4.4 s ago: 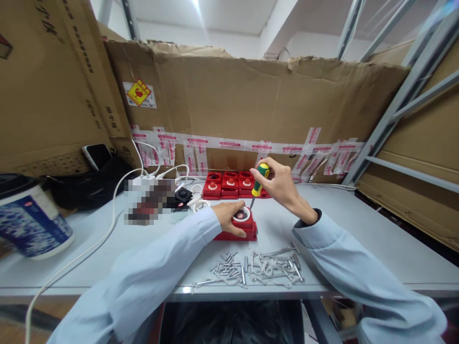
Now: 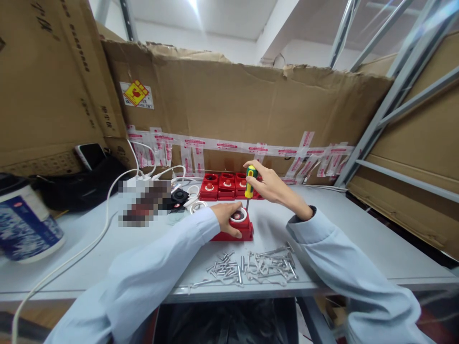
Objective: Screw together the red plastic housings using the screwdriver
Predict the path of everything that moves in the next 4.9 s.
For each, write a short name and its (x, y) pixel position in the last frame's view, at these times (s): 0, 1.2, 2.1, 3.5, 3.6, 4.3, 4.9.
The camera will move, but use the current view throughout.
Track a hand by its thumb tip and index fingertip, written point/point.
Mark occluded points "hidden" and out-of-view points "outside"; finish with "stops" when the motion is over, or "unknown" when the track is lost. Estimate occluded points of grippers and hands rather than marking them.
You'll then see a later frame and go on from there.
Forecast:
left hand: (240, 238)/(239, 215) (240, 237)/(239, 215) (240, 236)/(239, 215) (240, 237)/(240, 215) (240, 237)/(239, 215) (240, 236)/(240, 215) (241, 237)/(240, 206)
right hand: (247, 177)/(243, 170) (246, 185)/(241, 169) (246, 181)/(249, 171) (248, 188)/(250, 175) (245, 185)/(252, 173) (247, 182)/(254, 176) (246, 187)/(249, 176)

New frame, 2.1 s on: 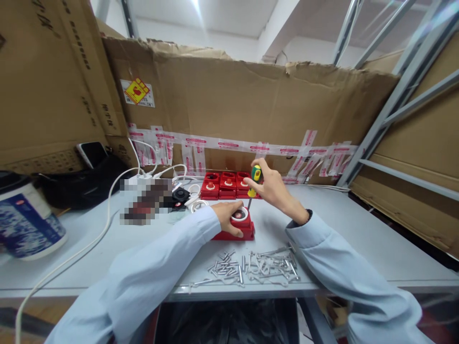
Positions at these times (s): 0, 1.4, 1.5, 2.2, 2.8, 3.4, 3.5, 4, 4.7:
green and yellow screwdriver: (253, 186) (251, 187) (251, 188) (253, 187) (252, 188) (252, 188) (252, 187) (256, 205) (250, 221)
left hand: (241, 236)/(240, 214) (241, 236)/(241, 214) (241, 236)/(240, 214) (241, 236)/(241, 215) (242, 236)/(241, 205) (231, 236)/(235, 206) stops
right hand: (247, 180)/(250, 170) (249, 187)/(251, 174) (246, 184)/(253, 172) (248, 181)/(255, 175) (248, 186)/(250, 175) (246, 182)/(253, 174) (245, 183)/(253, 174) (252, 198)/(262, 188) (245, 216)/(254, 205)

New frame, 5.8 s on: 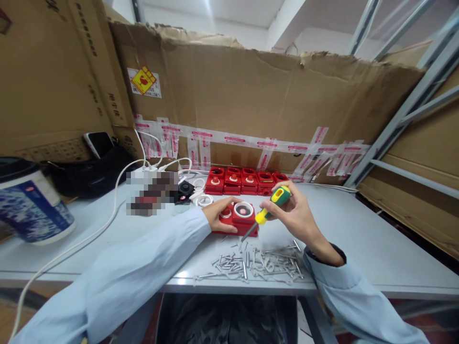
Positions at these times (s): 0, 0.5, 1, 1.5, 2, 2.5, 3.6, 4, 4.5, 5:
green and yellow screwdriver: (268, 210) (281, 199) (284, 198) (284, 199) (285, 199) (284, 202) (281, 202) (272, 200) (267, 198) (263, 198)
small silver screw: (241, 245) (247, 227) (253, 225) stops
right hand: (262, 207)/(273, 194) (280, 191)/(292, 181) (285, 190)/(296, 180) (282, 191)/(294, 181) (284, 191)/(294, 182) (284, 194)/(295, 185) (279, 197)/(291, 185) (265, 194)/(273, 181) (266, 193)/(264, 178) (261, 195)/(257, 175)

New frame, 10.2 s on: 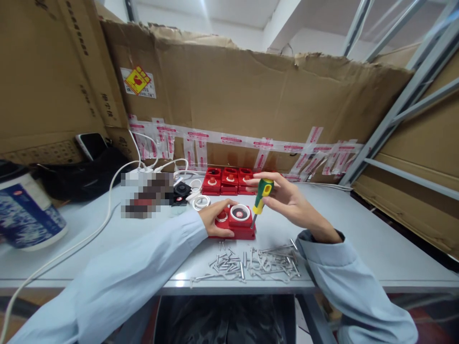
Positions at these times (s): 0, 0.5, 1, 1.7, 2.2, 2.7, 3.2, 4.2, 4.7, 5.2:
green and yellow screwdriver: (260, 201) (264, 203) (263, 200) (266, 196) (243, 218) (243, 217) (253, 205) (251, 204) (249, 197) (245, 201)
small silver screw: hidden hidden hidden hidden (229, 250) (229, 248) (223, 239) (222, 233) (221, 223) (221, 226)
left hand: (234, 236)/(238, 206) (233, 236)/(237, 206) (234, 236)/(238, 206) (227, 232)/(231, 203) (228, 233)/(230, 207) (228, 233)/(229, 207) (224, 235)/(227, 207) (228, 242)/(231, 209) (232, 241)/(235, 209) (232, 238)/(236, 210)
right hand: (265, 199)/(255, 178) (255, 197)/(268, 188) (265, 200)/(262, 183) (263, 192)/(265, 177) (240, 212)/(243, 197) (241, 212)/(243, 197) (255, 198)/(263, 182) (254, 199)/(262, 182) (251, 193)/(260, 178) (246, 199)/(253, 182)

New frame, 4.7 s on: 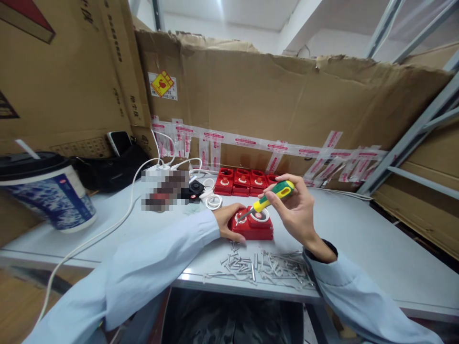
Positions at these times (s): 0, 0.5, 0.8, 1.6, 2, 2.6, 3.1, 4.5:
green and yellow screwdriver: (266, 200) (261, 203) (260, 204) (243, 200) (244, 198) stops
left hand: (244, 243)/(247, 211) (244, 240)/(248, 211) (244, 240)/(247, 212) (247, 221)/(244, 195) (245, 207)/(245, 204) (249, 208)/(245, 203) (251, 209)/(243, 204) (249, 208)/(238, 202)
right hand: (268, 195)/(277, 181) (263, 201)/(270, 185) (260, 202)/(268, 185) (244, 195)/(236, 175) (243, 190)/(232, 177) (240, 190)/(239, 181) (241, 195)/(241, 184) (236, 193)/(241, 182)

